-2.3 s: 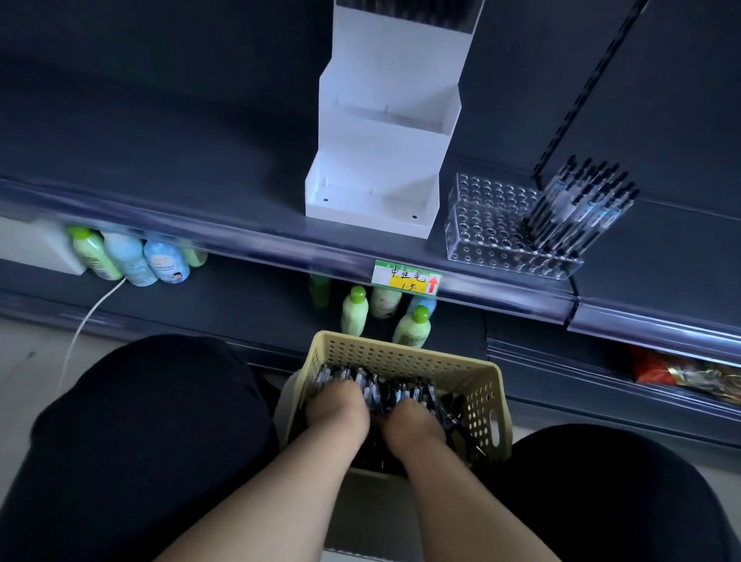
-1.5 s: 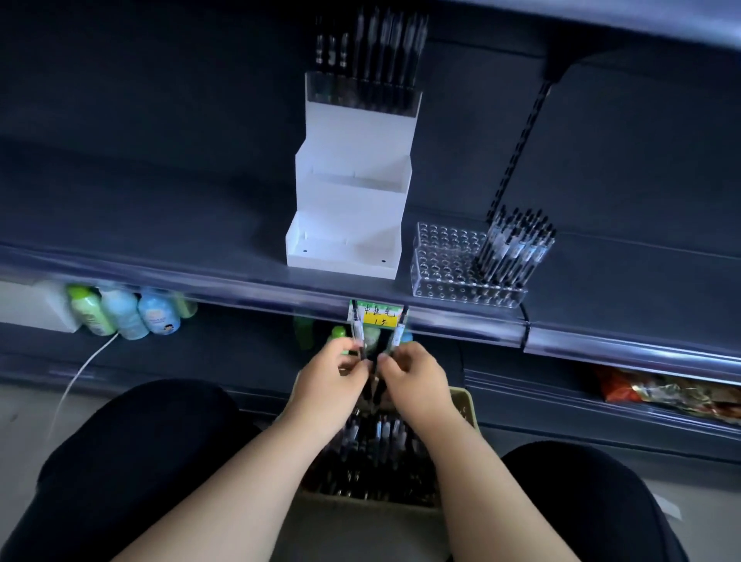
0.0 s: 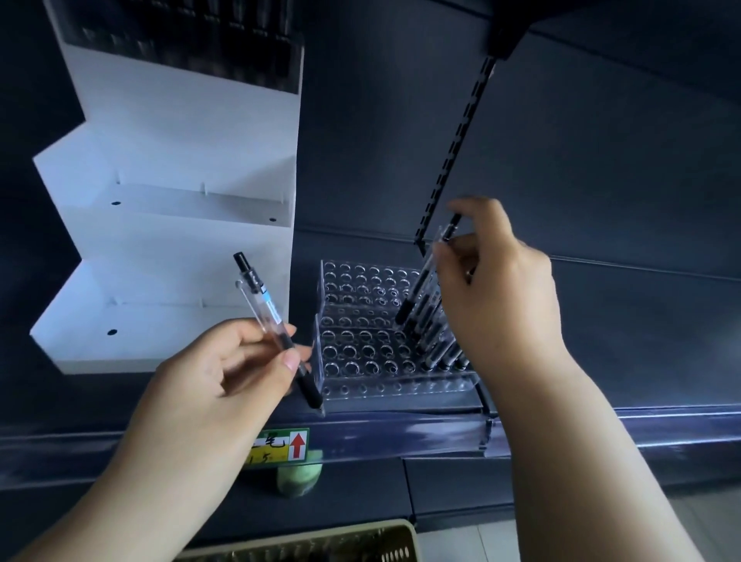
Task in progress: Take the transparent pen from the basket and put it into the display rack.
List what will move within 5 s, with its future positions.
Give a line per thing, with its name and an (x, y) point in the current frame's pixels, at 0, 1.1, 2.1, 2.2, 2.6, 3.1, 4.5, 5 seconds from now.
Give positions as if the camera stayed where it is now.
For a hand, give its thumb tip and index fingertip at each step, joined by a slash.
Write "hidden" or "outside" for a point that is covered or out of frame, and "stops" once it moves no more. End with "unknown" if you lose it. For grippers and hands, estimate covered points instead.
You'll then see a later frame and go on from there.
transparent pen with black grip: (279, 331) (274, 328) (400, 258) (415, 261) (411, 287) (412, 289) hidden hidden
transparent pen with black grip: (427, 270) (409, 290) (408, 286) (408, 286) (408, 286) (408, 286) hidden hidden
left hand: (315, 364)/(304, 327) (301, 358)/(299, 326) (405, 285)/(414, 271) (419, 286)/(421, 270) (414, 313)/(413, 315) (411, 317)/(418, 316) outside outside
right hand: (435, 239)/(443, 201) (436, 264)/(418, 247) (474, 252)/(445, 235) (476, 250)/(451, 232) (487, 251)/(459, 231) (479, 259)/(452, 238) outside outside

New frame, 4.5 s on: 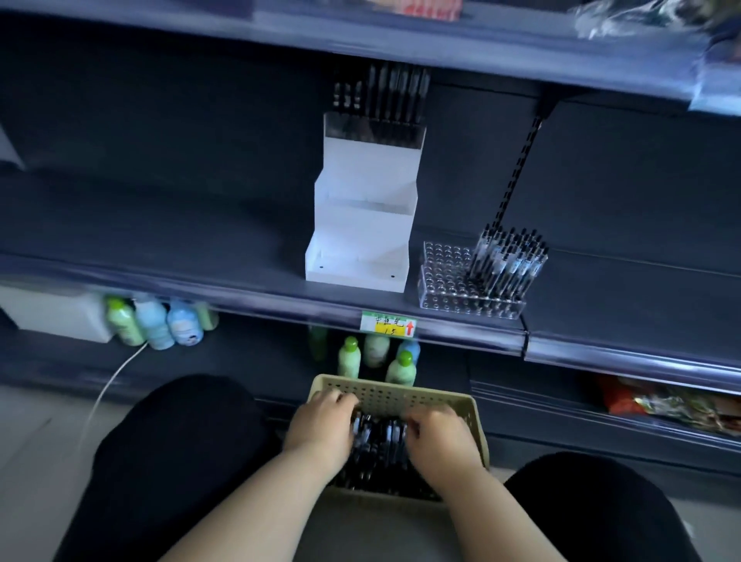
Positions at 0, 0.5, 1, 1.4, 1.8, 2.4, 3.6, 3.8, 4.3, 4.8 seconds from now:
transparent pen with black grip: hidden hidden hidden (356, 420) (380, 365) (448, 223) (454, 235) (459, 238) (486, 252) (493, 262)
transparent pen with black grip: hidden hidden hidden (383, 422) (410, 384) (495, 228) (481, 252) (482, 252) (493, 244) (497, 245)
left hand: (347, 417)/(357, 397) (331, 449)/(339, 437) (336, 433)/(335, 435) (357, 425)/(350, 430) (383, 389)/(382, 364) (456, 234)/(460, 171) (455, 244)/(468, 199) (459, 241)/(465, 201) (483, 257)/(494, 220) (488, 267)/(502, 240)
right hand: (409, 421)/(398, 411) (398, 462)/(392, 458) (392, 447)/(396, 442) (374, 434)/(386, 444) (404, 375)/(412, 364) (502, 209)/(510, 181) (491, 234)/(492, 231) (492, 236)/(490, 238) (508, 228)/(504, 226) (513, 229)/(507, 227)

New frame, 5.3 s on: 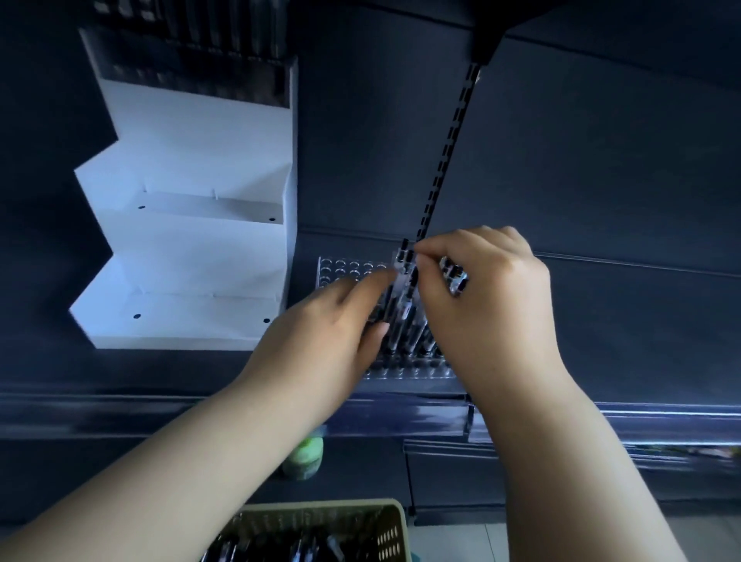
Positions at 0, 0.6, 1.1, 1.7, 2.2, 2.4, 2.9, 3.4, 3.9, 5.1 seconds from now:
transparent pen with black grip: hidden hidden hidden outside outside (237, 525) (303, 285) (306, 272) (309, 275) (382, 268)
transparent pen with black grip: hidden hidden hidden (301, 559) (290, 520) (291, 489) (380, 243) (390, 256) (375, 272) (399, 263)
left hand: (379, 327)/(395, 264) outside/(245, 527) outside outside outside/(248, 479) (249, 526)/(255, 436) (312, 268)/(302, 208) (308, 260)/(303, 231) (320, 270)/(312, 230) (386, 253)/(394, 217)
right hand: (430, 252)/(418, 250) outside outside outside/(306, 546) (261, 559)/(281, 473) (292, 485)/(287, 455) (411, 202)/(411, 187) (405, 220)/(403, 205) (382, 237)/(381, 218) (420, 242)/(405, 223)

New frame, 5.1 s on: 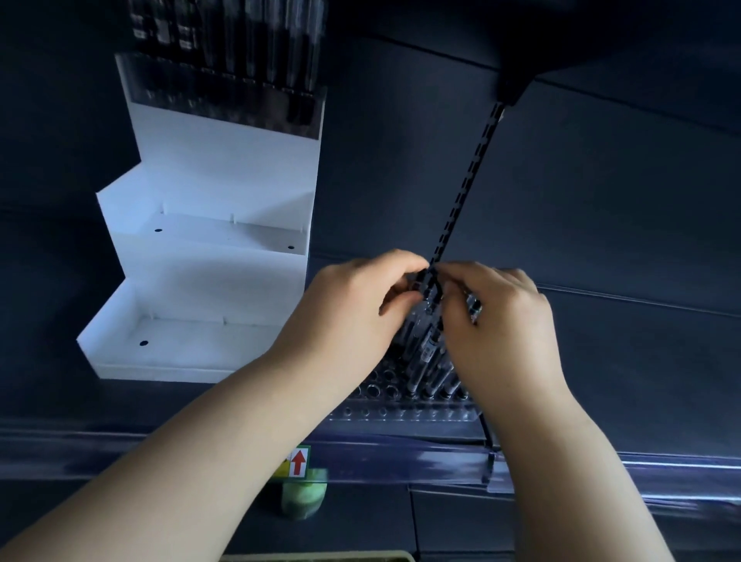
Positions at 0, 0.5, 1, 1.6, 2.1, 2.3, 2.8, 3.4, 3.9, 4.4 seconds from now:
transparent pen with black grip: hidden hidden hidden hidden hidden hidden outside outside (355, 341) (342, 323)
transparent pen with black grip: hidden hidden hidden hidden hidden hidden outside outside (449, 306) (419, 316)
left hand: (416, 295)/(427, 259) (408, 312)/(398, 297) (340, 399)/(336, 378) outside outside outside outside outside (360, 326)/(357, 311) (342, 308)/(343, 298)
right hand: (452, 285)/(435, 263) (455, 285)/(438, 263) (394, 377)/(375, 352) outside outside outside outside (358, 554)/(373, 552) (474, 276)/(499, 238) (427, 291)/(441, 266)

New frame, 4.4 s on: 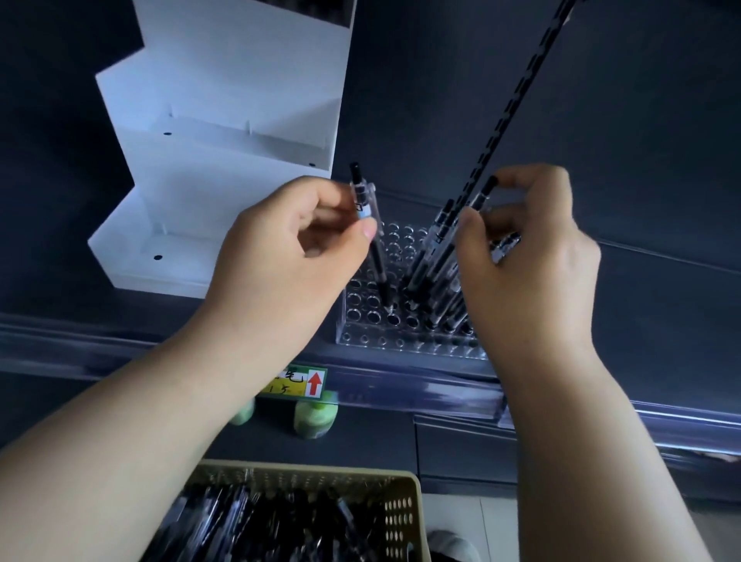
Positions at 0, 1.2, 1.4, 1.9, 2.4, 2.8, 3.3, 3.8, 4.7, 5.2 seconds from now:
transparent pen with black grip: (372, 238) (433, 291) (427, 299) hidden hidden hidden hidden hidden hidden hidden
transparent pen with black grip: (456, 238) (453, 262) (455, 263) hidden hidden hidden hidden hidden hidden hidden
transparent pen with black grip: hidden hidden hidden hidden hidden hidden (242, 508) (246, 515) (285, 349) (327, 199)
transparent pen with black grip: hidden hidden hidden hidden (340, 543) (341, 529) (344, 519) (342, 517) (467, 314) (431, 211)
left hand: (373, 221)/(375, 208) (440, 281)/(440, 272) (429, 288)/(425, 275) (291, 433)/(305, 400) outside/(210, 550) (215, 548)/(227, 525) (245, 501)/(224, 496) (251, 508)/(247, 501) (300, 329)/(286, 327) (331, 196)/(320, 183)
right hand: (469, 208)/(489, 180) (486, 224)/(469, 211) (490, 219)/(472, 206) (379, 395)/(365, 376) outside outside/(353, 517) (351, 525)/(358, 506) (341, 522)/(353, 514) (484, 291)/(558, 205) (450, 190)/(454, 146)

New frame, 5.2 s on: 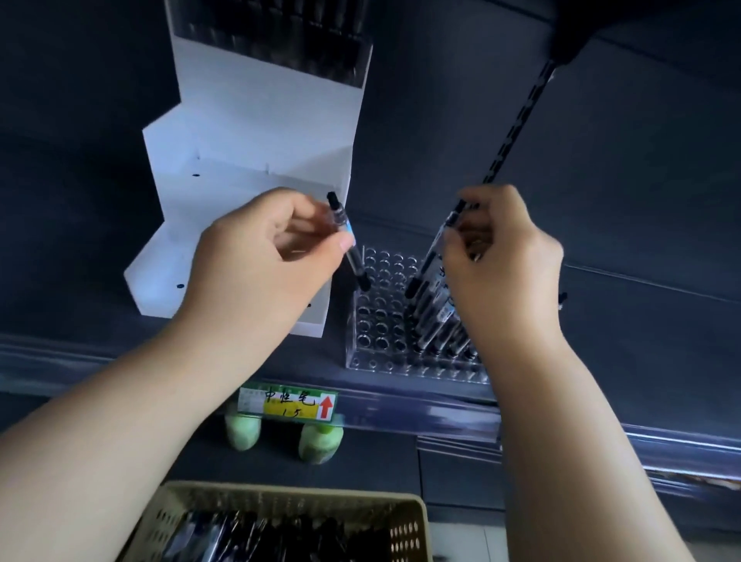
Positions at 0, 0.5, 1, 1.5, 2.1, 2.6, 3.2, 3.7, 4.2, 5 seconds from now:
transparent pen with black grip: (348, 241) (326, 239) (331, 245) (415, 262) (413, 274) stops
transparent pen with black grip: (437, 248) (427, 247) (409, 271) (431, 277) (431, 277) hidden hidden hidden hidden hidden
left hand: (351, 237)/(342, 227) (328, 232)/(324, 221) (333, 236)/(329, 226) (418, 261)/(423, 246) (415, 286)/(406, 281) (388, 279)/(385, 271) (333, 352)/(341, 330) outside outside outside
right hand: (453, 230)/(456, 192) (445, 227)/(446, 193) (434, 240)/(422, 227) (460, 243)/(441, 221) (467, 254)/(423, 215) (452, 243)/(415, 213) (388, 357)/(368, 334) outside outside outside

